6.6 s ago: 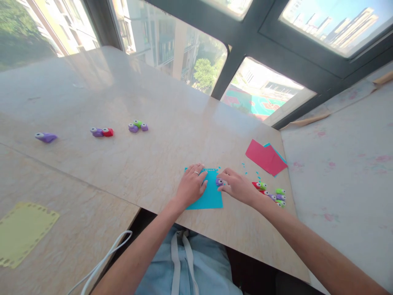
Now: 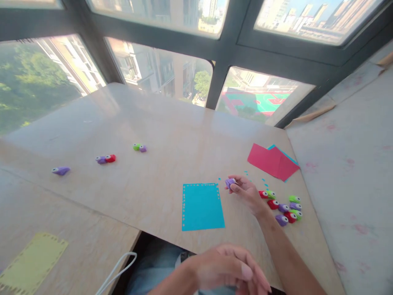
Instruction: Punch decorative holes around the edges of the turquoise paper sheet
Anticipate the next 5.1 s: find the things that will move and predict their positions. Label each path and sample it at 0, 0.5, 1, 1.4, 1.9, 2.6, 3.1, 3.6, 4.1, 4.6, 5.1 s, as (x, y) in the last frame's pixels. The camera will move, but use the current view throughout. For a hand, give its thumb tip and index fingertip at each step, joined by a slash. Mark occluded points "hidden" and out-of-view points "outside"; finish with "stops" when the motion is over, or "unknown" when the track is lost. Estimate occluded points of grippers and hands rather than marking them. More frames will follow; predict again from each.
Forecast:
purple craft punch: (230, 183) (230, 196) (228, 196) stops
left hand: (247, 257)/(257, 270) (214, 188)/(217, 180) (214, 186)/(216, 182) (214, 185)/(214, 186) (215, 183)/(216, 184) stops
right hand: (231, 184)/(228, 177) (231, 200)/(228, 193) (228, 200)/(224, 192) stops

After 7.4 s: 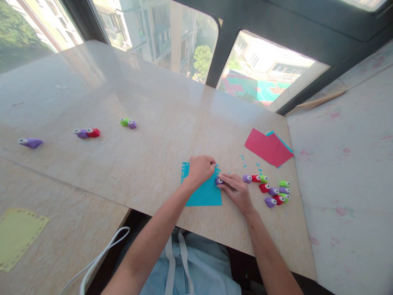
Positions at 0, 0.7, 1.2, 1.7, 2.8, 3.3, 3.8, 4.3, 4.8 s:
left hand: (214, 163)/(216, 166) (213, 163)/(216, 165) (214, 164)/(216, 165) (214, 164)/(216, 166) (206, 205)/(208, 188) (206, 202)/(208, 187) stops
right hand: (220, 185)/(217, 177) (219, 185)/(218, 177) (223, 179)/(226, 180) (219, 179)/(225, 179) (220, 179)/(224, 181) (218, 180)/(224, 182) (219, 180)/(224, 181) (218, 180)/(225, 181) (218, 180)/(229, 182)

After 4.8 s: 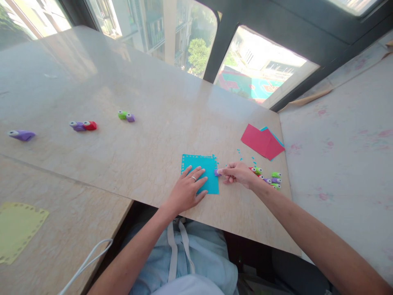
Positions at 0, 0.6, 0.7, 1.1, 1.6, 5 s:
purple craft punch: (218, 172) (219, 172) (218, 173) (217, 173) (219, 173) (239, 176)
purple craft punch: (130, 118) (130, 118) (130, 118) (130, 118) (130, 118) (141, 126)
left hand: (206, 191)/(208, 180) (206, 191)/(208, 180) (206, 191)/(208, 180) (206, 191)/(207, 181) (205, 190)/(207, 181) (144, 128)/(141, 127)
right hand: (217, 172)/(227, 173) (217, 172)/(226, 175) (217, 172)/(226, 175) (222, 167)/(228, 170) (218, 176)/(215, 171) unknown

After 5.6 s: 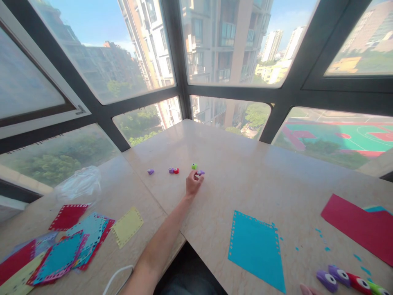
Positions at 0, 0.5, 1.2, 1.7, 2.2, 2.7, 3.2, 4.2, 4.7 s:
turquoise paper sheet: (255, 248) (255, 248) (255, 248) (255, 248) (256, 238) (254, 236) stops
purple craft punch: (200, 173) (222, 184) (287, 246) (288, 280) (297, 262) (289, 255) stops
left hand: (202, 175)/(201, 173) (224, 187)/(222, 184) (289, 254)/(291, 247) (276, 282)/(291, 288) (273, 272)/(275, 243) (276, 273)/(276, 250) (275, 271)/(277, 251) (277, 275)/(279, 253) (277, 282)/(279, 253)

